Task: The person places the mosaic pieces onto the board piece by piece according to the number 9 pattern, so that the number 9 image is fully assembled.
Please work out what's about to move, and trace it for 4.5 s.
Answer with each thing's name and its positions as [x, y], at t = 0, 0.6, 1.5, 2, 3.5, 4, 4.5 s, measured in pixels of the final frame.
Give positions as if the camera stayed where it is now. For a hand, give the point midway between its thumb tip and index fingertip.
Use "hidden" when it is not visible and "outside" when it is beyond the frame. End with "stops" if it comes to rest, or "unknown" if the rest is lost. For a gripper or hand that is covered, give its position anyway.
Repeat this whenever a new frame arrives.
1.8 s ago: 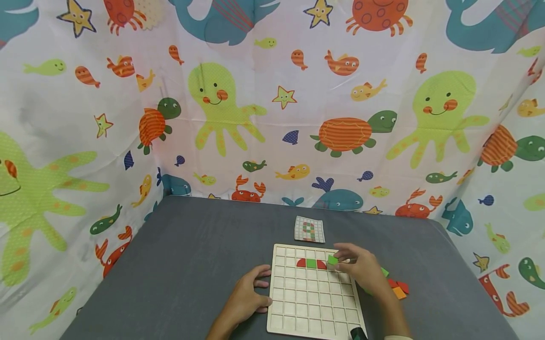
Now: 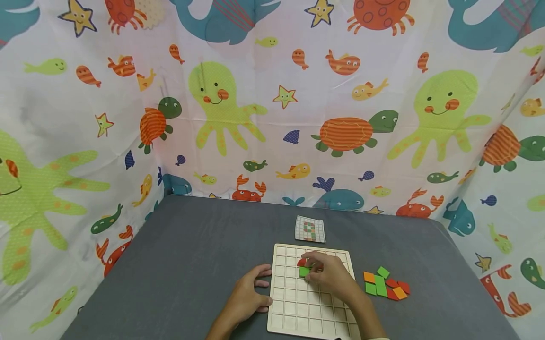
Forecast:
right hand: [304, 267] [304, 268] [303, 268] [316, 258] [367, 252] [381, 257] [383, 261]

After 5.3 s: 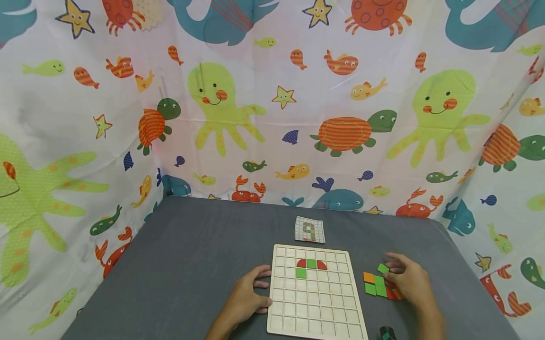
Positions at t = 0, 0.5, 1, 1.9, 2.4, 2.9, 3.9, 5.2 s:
green square tile: [383, 269] [379, 267] [361, 265] [335, 268] [328, 271] [324, 274] stops
right hand: [385, 262] [381, 260] [363, 258] [336, 261] [329, 264] [325, 268] [326, 266] [388, 262]

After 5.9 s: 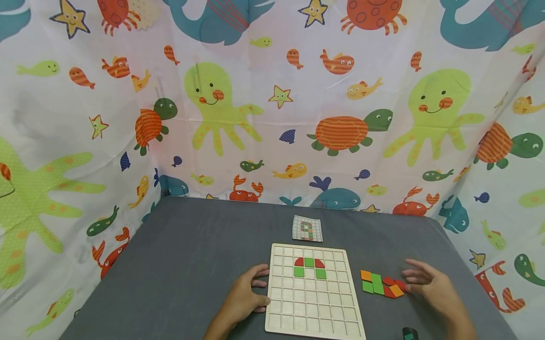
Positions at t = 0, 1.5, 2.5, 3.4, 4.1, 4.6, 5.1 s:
red quarter-circle tile: [400, 284] [400, 282] [373, 267] [348, 259] [330, 262] [318, 267] [307, 273]
right hand: [406, 272] [402, 275] [374, 261] [349, 252] [331, 254] [320, 260] [307, 267]

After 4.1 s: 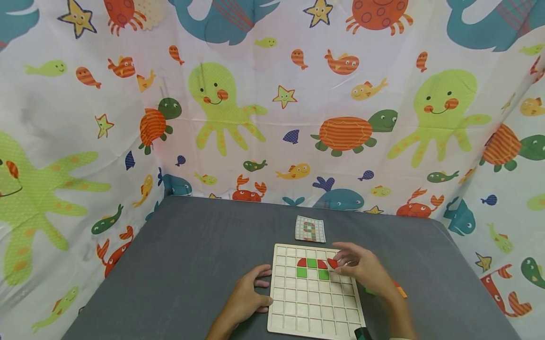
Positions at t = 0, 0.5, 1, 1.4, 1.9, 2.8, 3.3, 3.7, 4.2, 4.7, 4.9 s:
red quarter-circle tile: [333, 263] [321, 268] [310, 274] [306, 278] [305, 282] stops
right hand: [334, 255] [322, 261] [310, 268] [305, 273] [303, 275] [301, 276] [309, 269] [325, 261] [341, 257] [360, 258] [366, 260]

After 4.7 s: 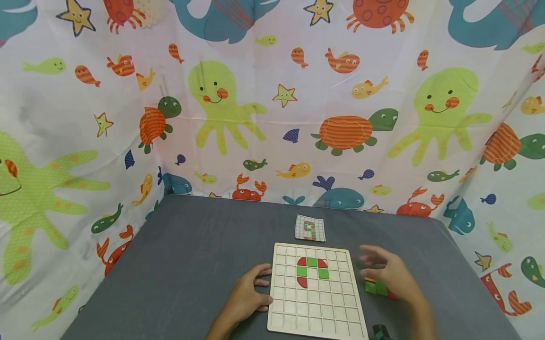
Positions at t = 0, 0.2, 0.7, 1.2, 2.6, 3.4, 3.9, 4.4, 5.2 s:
green square tile: [379, 279] [379, 279] [379, 279] [379, 279] [377, 277] [376, 273] [367, 269] [349, 269] [328, 275]
right hand: [360, 257] [366, 259] [378, 264] [380, 265] [378, 269] [378, 267] [370, 263] [352, 264] [329, 268]

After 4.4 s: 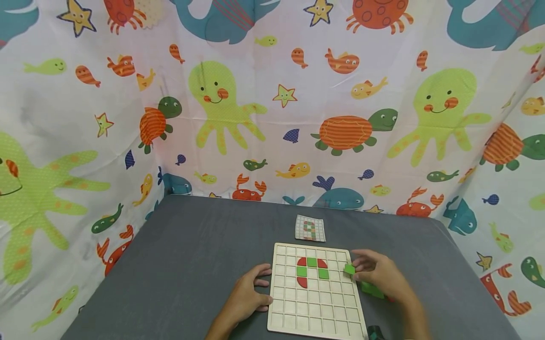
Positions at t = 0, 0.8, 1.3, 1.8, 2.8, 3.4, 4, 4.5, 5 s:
green square tile: [349, 269] [328, 275] [318, 280] [314, 282] stops
right hand: [351, 264] [329, 268] [318, 272] [315, 274] [317, 272] [335, 263] [353, 261] [361, 263] [365, 263]

